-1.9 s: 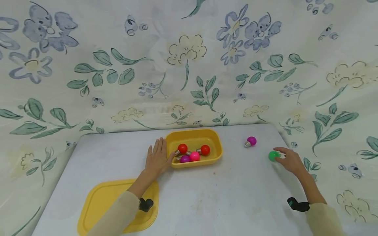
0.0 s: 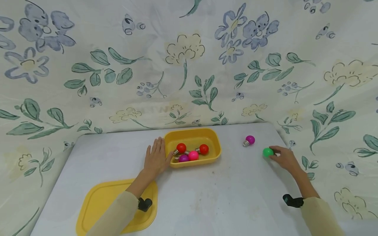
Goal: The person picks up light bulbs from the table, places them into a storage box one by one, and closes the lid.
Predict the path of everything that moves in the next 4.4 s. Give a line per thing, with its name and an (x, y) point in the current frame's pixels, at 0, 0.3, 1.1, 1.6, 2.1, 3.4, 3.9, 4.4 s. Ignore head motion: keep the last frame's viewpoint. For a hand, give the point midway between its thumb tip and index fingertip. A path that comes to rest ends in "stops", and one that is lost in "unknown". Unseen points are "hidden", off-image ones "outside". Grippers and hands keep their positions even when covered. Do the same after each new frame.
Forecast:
green light bulb: (268, 153) (261, 148) (230, 138) (215, 134) (205, 136) (200, 141) stops
right hand: (258, 151) (251, 147) (221, 138) (206, 134) (195, 135) (190, 140) stops

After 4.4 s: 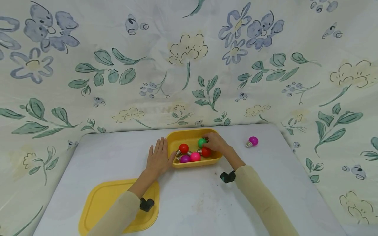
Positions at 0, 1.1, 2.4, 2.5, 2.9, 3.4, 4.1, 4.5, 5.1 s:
purple light bulb: (253, 142) (253, 142) (253, 142) (253, 142) (253, 142) (253, 141) (253, 141) (253, 141) (244, 133)
right hand: (192, 141) (193, 139) (227, 136) (230, 136) (240, 135) (244, 137) (243, 140) (243, 140) (234, 133)

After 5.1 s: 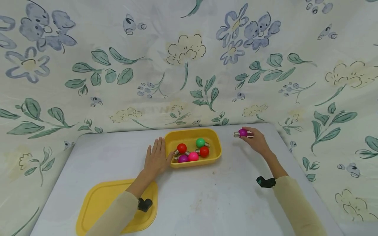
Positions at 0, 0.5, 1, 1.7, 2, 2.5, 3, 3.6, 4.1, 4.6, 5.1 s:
purple light bulb: (242, 133) (230, 129) (218, 129) (199, 133) (193, 135) (192, 136) (191, 137) stops
right hand: (232, 132) (220, 128) (207, 128) (189, 133) (183, 135) (181, 137) (180, 138) stops

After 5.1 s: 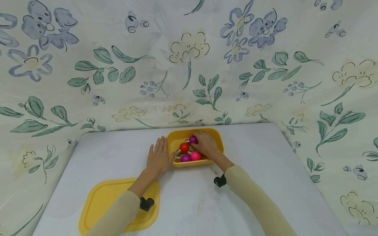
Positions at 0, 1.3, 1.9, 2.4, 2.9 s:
right hand: (182, 140) (194, 137) (199, 146) (194, 153) (188, 165)

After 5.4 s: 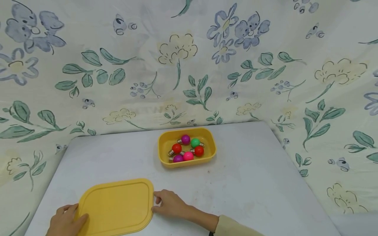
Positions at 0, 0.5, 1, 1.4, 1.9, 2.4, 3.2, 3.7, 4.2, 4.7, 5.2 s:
yellow plastic lid: (115, 208) (118, 204) (121, 200) (126, 196) (133, 188) (146, 175) (170, 161) (179, 154) (183, 149) (186, 146) (186, 147)
right hand: (144, 203) (147, 195) (151, 189) (156, 186) (163, 177) (174, 165) (193, 152) (200, 147) (202, 142) stops

